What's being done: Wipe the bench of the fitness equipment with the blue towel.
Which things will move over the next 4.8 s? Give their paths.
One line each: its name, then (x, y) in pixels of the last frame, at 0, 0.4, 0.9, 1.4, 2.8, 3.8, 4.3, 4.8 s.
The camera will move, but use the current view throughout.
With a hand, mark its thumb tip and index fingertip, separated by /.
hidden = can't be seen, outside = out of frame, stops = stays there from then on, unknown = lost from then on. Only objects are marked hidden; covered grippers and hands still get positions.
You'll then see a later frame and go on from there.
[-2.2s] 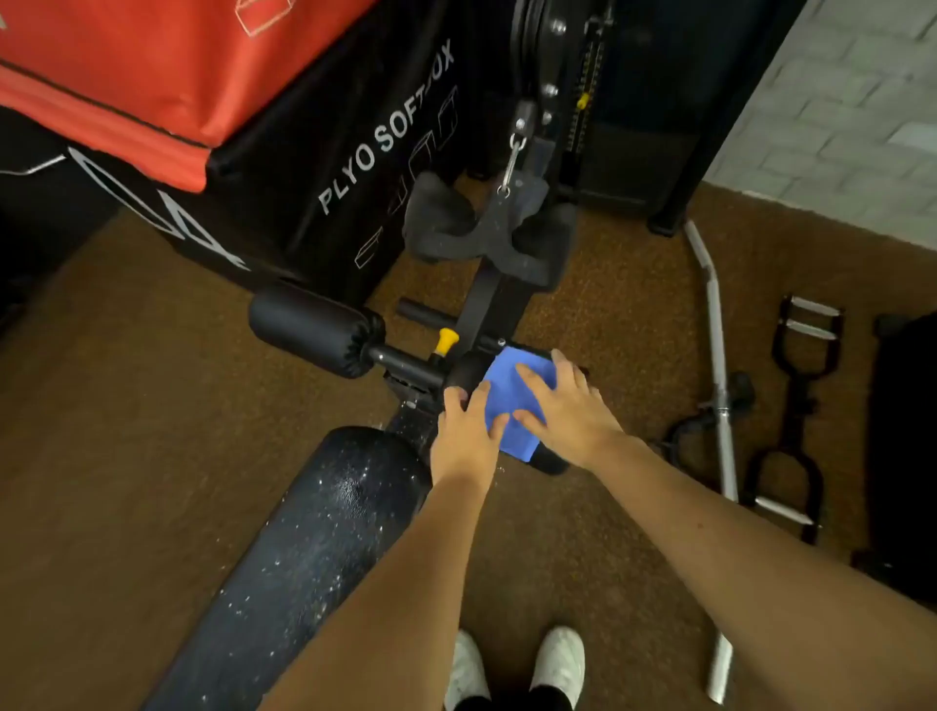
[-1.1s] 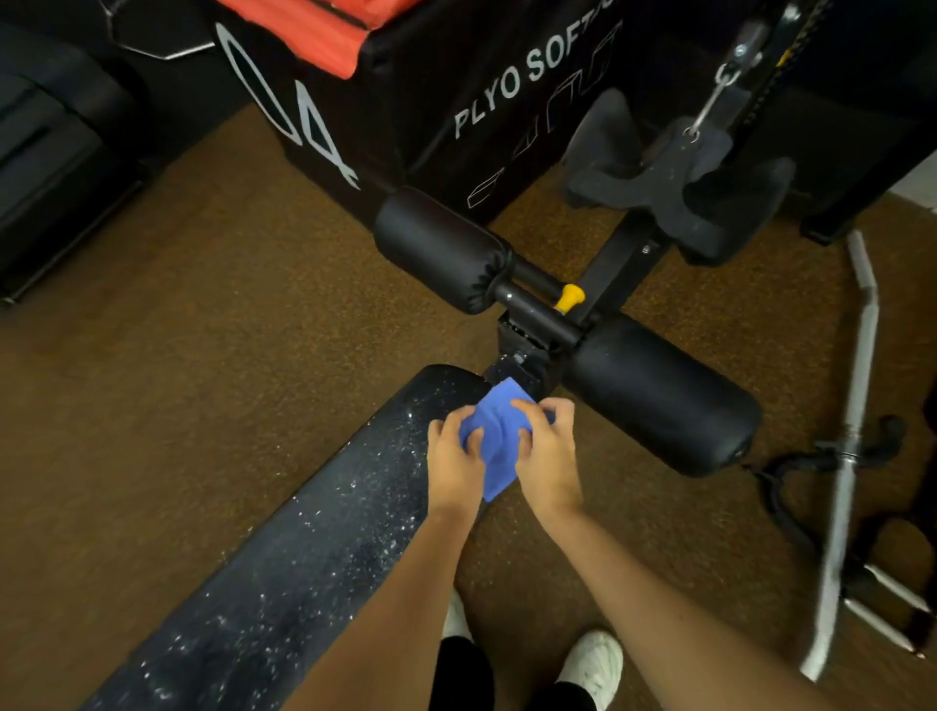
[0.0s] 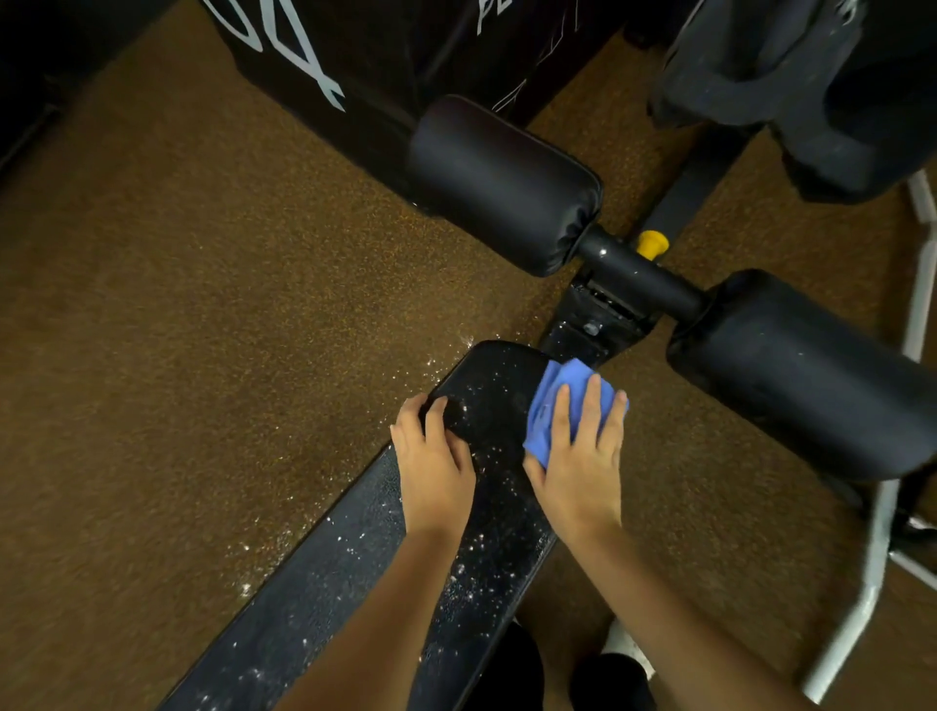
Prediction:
blue towel: (568, 413) (524, 364) (519, 360) (532, 366) (549, 405) (524, 382) (481, 364) (497, 372)
left hand: (447, 434)/(440, 399) (430, 432)/(421, 397) (429, 436)/(417, 399) (423, 433)/(411, 398) (425, 452)/(413, 412) (425, 452)/(409, 410) (411, 458)/(398, 417) (404, 465)/(380, 432)
right hand: (526, 460)/(567, 392) (494, 392)/(521, 336) (479, 366)/(509, 317) (496, 372)/(524, 335) (535, 430)/(527, 375) (507, 406)/(509, 355) (466, 393)/(461, 352) (493, 400)/(477, 356)

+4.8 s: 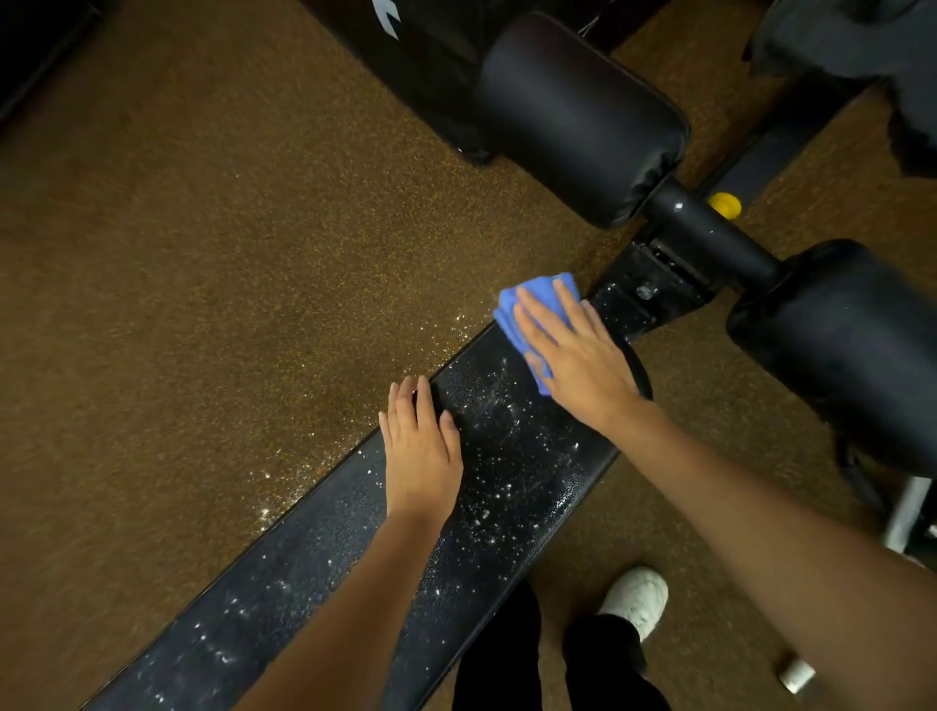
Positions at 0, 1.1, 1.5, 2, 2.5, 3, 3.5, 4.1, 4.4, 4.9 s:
blue towel: (542, 327) (580, 374) (594, 398) (605, 427) (533, 350) (548, 353) (541, 316) (572, 327) (511, 355) (491, 390)
left hand: (439, 409)/(417, 375) (466, 429)/(440, 386) (470, 438)/(443, 394) (471, 437)/(443, 394) (470, 438)/(444, 396) (464, 438)/(438, 396) (457, 438)/(434, 395) (459, 436)/(433, 395) (455, 438)/(430, 398) (459, 384)/(428, 349)
right hand: (534, 355)/(522, 309) (587, 407)/(557, 357) (598, 439)/(575, 379) (590, 467)/(588, 401) (536, 397)/(517, 337) (552, 398)/(531, 344) (533, 349)/(530, 300) (539, 345)/(550, 296) (522, 403)/(495, 345) (499, 467)/(469, 408)

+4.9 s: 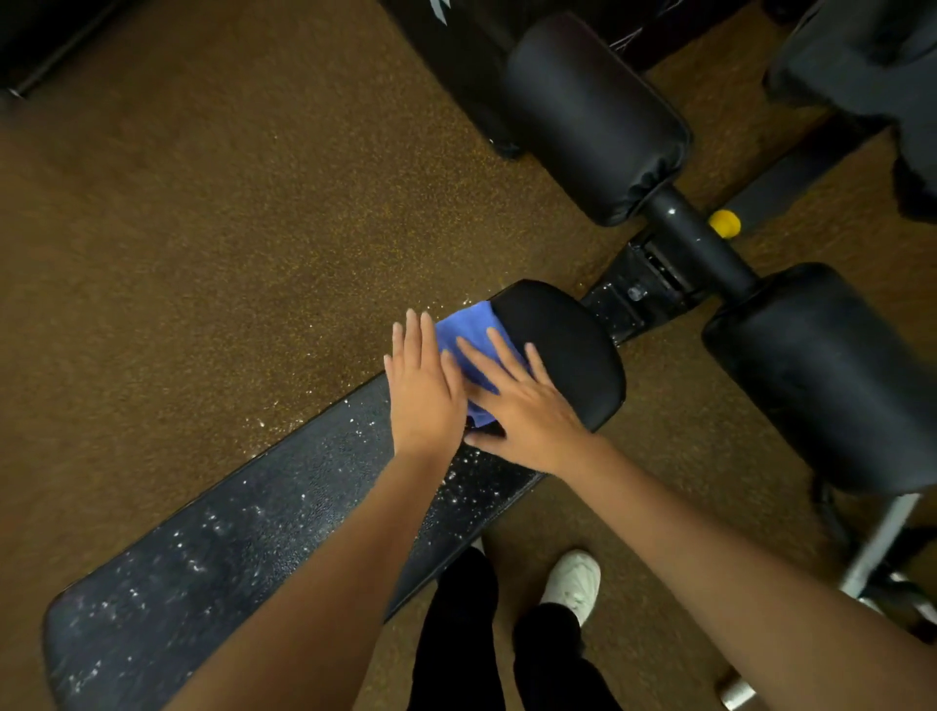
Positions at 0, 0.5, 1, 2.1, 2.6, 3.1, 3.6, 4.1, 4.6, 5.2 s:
blue towel: (474, 359) (472, 361) (456, 357) (525, 447) (522, 447) (490, 363) (469, 353) (429, 385) (427, 391) (452, 419)
left hand: (444, 347)/(422, 312) (494, 347)/(464, 335) (476, 330)/(444, 306) (561, 447)/(546, 403) (556, 444)/(536, 401) (524, 355)/(506, 316) (496, 331)/(473, 298) (453, 355)/(424, 332) (452, 367)/(420, 343) (485, 412)/(467, 374)
right hand: (472, 433)/(452, 375) (552, 387)/(555, 332) (547, 389)/(559, 333) (565, 373)/(561, 330) (561, 374)/(560, 331) (555, 383)/(563, 332) (548, 386)/(559, 332) stops

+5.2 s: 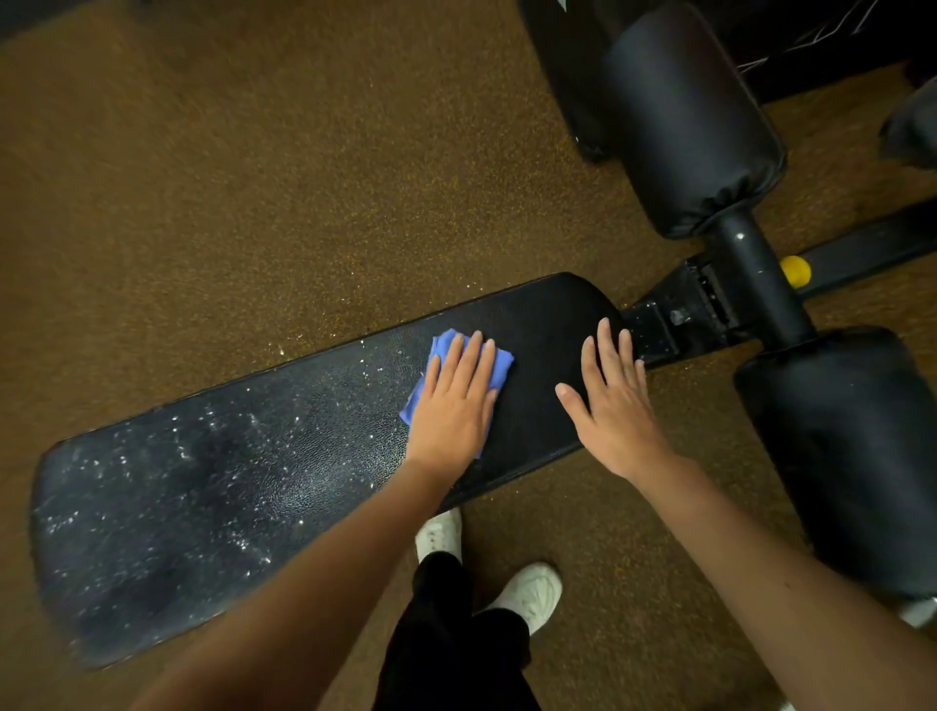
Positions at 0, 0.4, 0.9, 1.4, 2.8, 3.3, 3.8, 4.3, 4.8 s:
blue towel: (457, 387) (474, 383) (487, 402) (487, 416) (489, 437) (489, 385) (463, 360) (414, 346) (421, 333)
left hand: (491, 390)/(484, 349) (508, 377)/(494, 337) (525, 403)/(517, 361) (522, 421)/(514, 378) (343, 414)/(343, 374) (345, 414)/(346, 378) stops
right hand: (559, 386)/(589, 333) (555, 417)/(578, 370) (559, 432)/(579, 384) (558, 433)/(580, 384) (464, 448)/(476, 394) (460, 390)/(482, 340) (427, 371)/(444, 319) (401, 381)/(394, 327) (410, 352)/(397, 305)

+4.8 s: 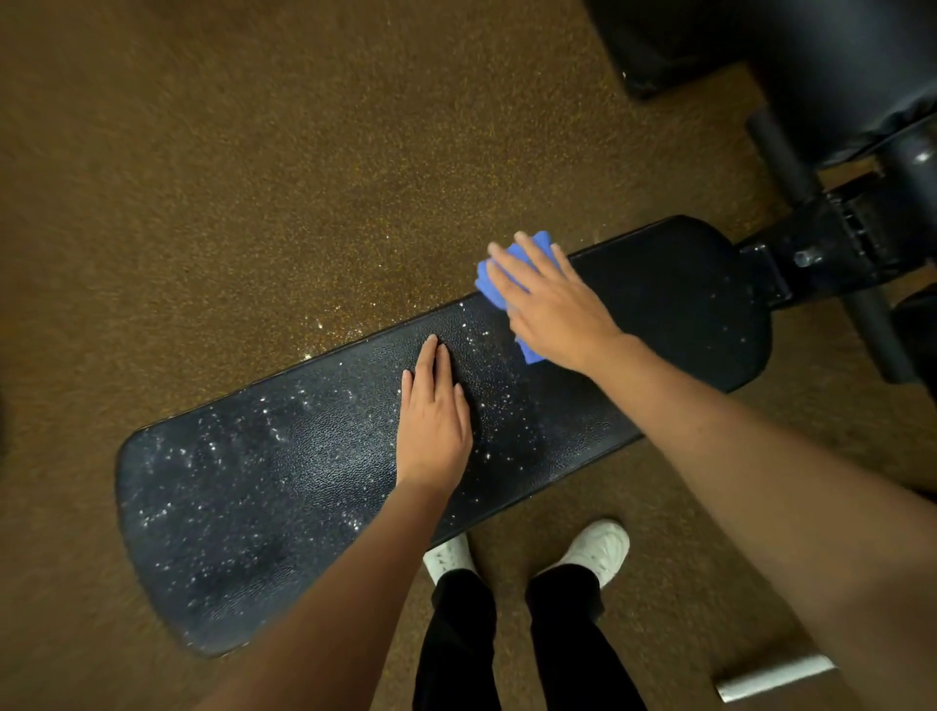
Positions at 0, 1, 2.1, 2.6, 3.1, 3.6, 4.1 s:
blue towel: (524, 292) (531, 343) (593, 410) (605, 418) (617, 408) (573, 376) (515, 331)
left hand: (456, 383)/(440, 349) (455, 399)/(445, 368) (458, 422)/(444, 374) (458, 423)/(443, 376) (462, 421)/(443, 375) (465, 419)/(445, 378) (441, 410)/(422, 372)
right hand: (513, 314)/(495, 263) (522, 373)/(499, 317) (576, 428)/(575, 369) (581, 432)/(589, 376) (589, 421)/(600, 364) (543, 394)/(548, 337) (497, 355)/(490, 298)

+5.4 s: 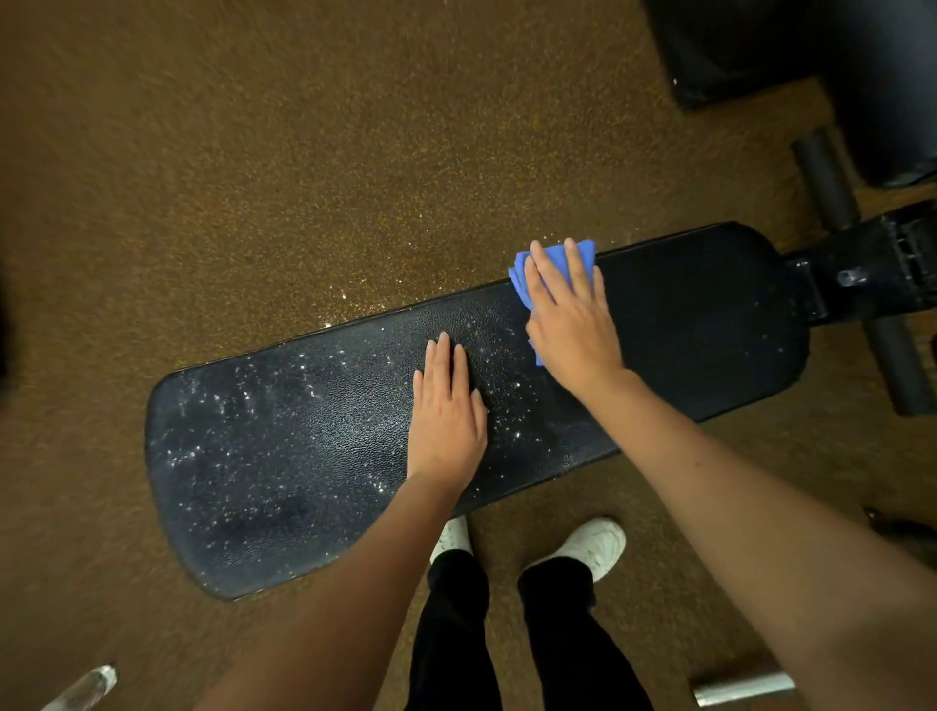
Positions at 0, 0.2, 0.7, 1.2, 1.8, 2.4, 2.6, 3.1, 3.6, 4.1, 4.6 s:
blue towel: (555, 296) (530, 328) (555, 361) (584, 391) (598, 422) (558, 436) (554, 431) (524, 376) (469, 319) (440, 305) (460, 316)
left hand: (475, 387)/(454, 347) (475, 388)/(454, 348) (473, 390)/(454, 346) (468, 393)/(454, 346) (468, 393)/(452, 347) (601, 431)/(565, 388) (590, 414)/(557, 374) (572, 396)/(540, 352) (491, 303)/(462, 274) (452, 284)/(427, 263) (477, 301)/(459, 274)
right hand: (540, 319)/(535, 261) (527, 364)/(502, 308) (553, 386)/(529, 334) (575, 414)/(561, 357) (571, 434)/(579, 381) (650, 414)/(652, 350) (636, 394)/(648, 333) (605, 429)/(597, 375) (600, 421)/(595, 369) (584, 424)/(584, 370) (575, 422)/(582, 369)

